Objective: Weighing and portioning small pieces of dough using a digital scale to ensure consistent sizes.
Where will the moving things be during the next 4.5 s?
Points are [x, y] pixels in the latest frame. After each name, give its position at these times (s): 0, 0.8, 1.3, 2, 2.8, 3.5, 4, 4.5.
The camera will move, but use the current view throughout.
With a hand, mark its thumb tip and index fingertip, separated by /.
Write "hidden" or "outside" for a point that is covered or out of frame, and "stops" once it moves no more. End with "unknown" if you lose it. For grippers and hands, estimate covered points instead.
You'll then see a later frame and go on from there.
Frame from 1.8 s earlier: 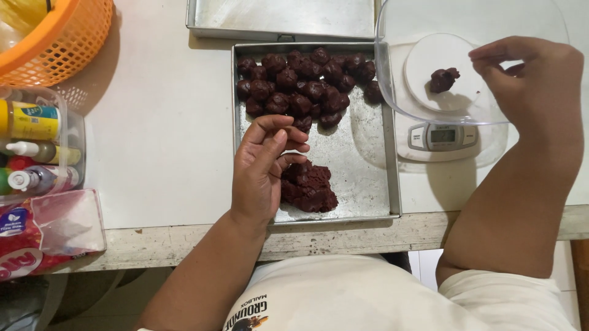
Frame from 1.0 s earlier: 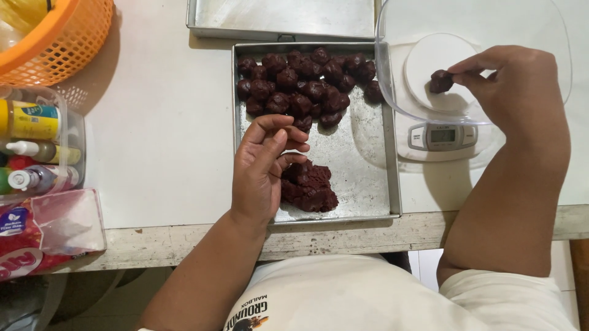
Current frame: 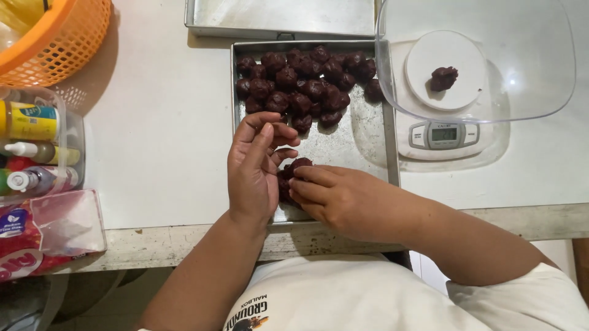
small dark red dough ball: [443, 79] [443, 79] [442, 78] [443, 50] [305, 140] [311, 139] stops
left hand: [268, 127]/[276, 121] [272, 128]/[276, 120] [273, 129]/[278, 120] [288, 133]/[296, 120] [293, 135]/[311, 116] [298, 138]/[313, 114] [305, 146]/[311, 117] [307, 146]/[302, 118]
right hand: [306, 204]/[296, 195] [377, 138]/[363, 131] [458, 76]/[457, 64] [443, 60]/[450, 26] [320, 145]/[313, 119] [313, 150]/[319, 122] [322, 146]/[318, 134] [310, 160]/[307, 136]

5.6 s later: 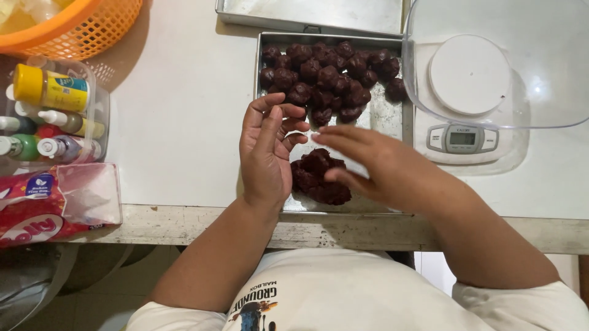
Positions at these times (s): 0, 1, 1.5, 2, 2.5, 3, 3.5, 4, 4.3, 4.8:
rough chunk of dark red dough: hidden [336, 159] [350, 143] [328, 131] [307, 115] [328, 128] [335, 136] [331, 137] stops
left hand: [275, 112]/[281, 101] [285, 114]/[287, 103] [324, 135]/[333, 103] [308, 117]/[326, 104] [282, 110]/[295, 98] [314, 124]/[324, 101] [326, 133]/[329, 115] [330, 134]/[327, 116] [338, 145]/[332, 121] [334, 133]/[330, 117]
right hand: [329, 177]/[312, 139] [339, 164]/[323, 146] [350, 148]/[345, 124] [354, 133]/[339, 103] [339, 135]/[334, 133] [351, 129]/[347, 113] [333, 140]/[333, 123] [332, 150]/[330, 126] [338, 144]/[333, 136] [335, 148]/[330, 133]

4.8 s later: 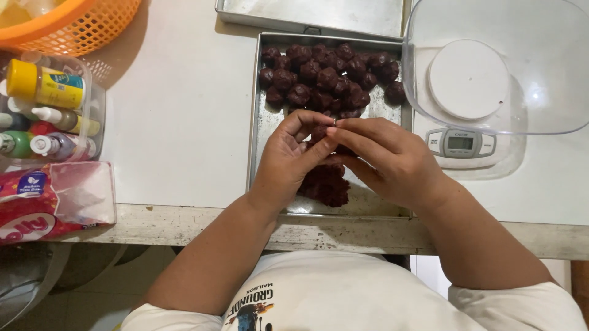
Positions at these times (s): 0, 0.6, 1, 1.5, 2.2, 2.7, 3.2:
rough chunk of dark red dough: [329, 140] [314, 139] [311, 134] [304, 129] stops
oval dark red dough ball: hidden [359, 131] [364, 130] [363, 127] [368, 136] [376, 135] [383, 137]
left hand: [336, 135]/[332, 119] [328, 137]/[325, 121] [316, 131]/[319, 114] [305, 122]/[310, 109] stops
right hand: [336, 150]/[332, 135] [353, 135]/[350, 112] [373, 120]/[359, 112] [372, 152]/[356, 103] [383, 131]/[362, 121] [392, 124]/[365, 120] [404, 132]/[373, 124]

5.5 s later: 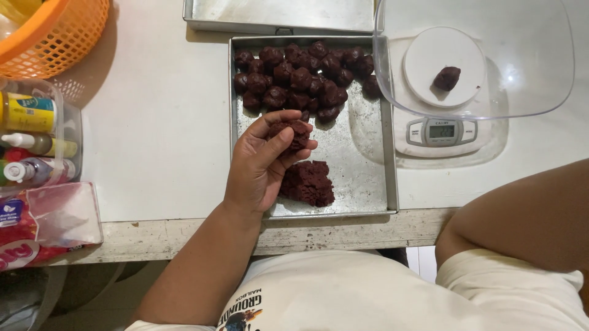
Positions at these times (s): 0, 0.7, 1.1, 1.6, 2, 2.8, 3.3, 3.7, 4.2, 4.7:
rough chunk of dark red dough: [291, 135] [292, 134] [292, 134] [290, 134] [278, 129] [265, 121] [276, 123] [296, 123] [310, 143] [295, 149]
oval dark red dough ball: [446, 79] [446, 79] [446, 79] [446, 79] [448, 77] [358, 67] [353, 96] [359, 99] [366, 104] [366, 104]
left hand: [289, 132]/[297, 114] [292, 133]/[298, 116] [292, 132]/[297, 116] [290, 130]/[296, 114] [271, 120]/[277, 105] [269, 118]/[266, 100] [275, 119]/[273, 110] [289, 125]/[298, 102] [306, 137]/[307, 122] [309, 142]/[308, 128]

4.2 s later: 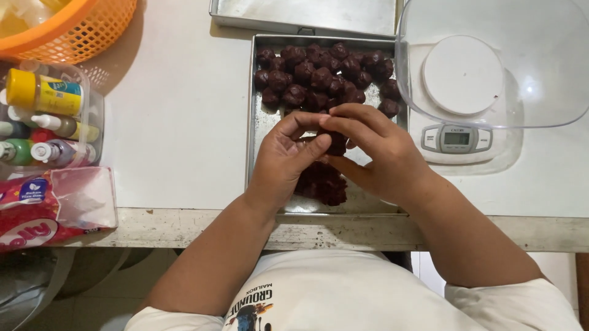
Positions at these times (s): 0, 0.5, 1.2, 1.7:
rough chunk of dark red dough: [329, 143] [314, 148] [316, 127] [317, 126]
small dark red dough piece: hidden [352, 142] [361, 123] [383, 111]
left hand: [327, 136]/[328, 122] [329, 142]/[328, 128] [309, 127]/[318, 112] [310, 127]/[318, 112]
right hand: [327, 153]/[327, 123] [335, 150]/[337, 131] [390, 121]/[357, 106] [404, 102]/[384, 98]

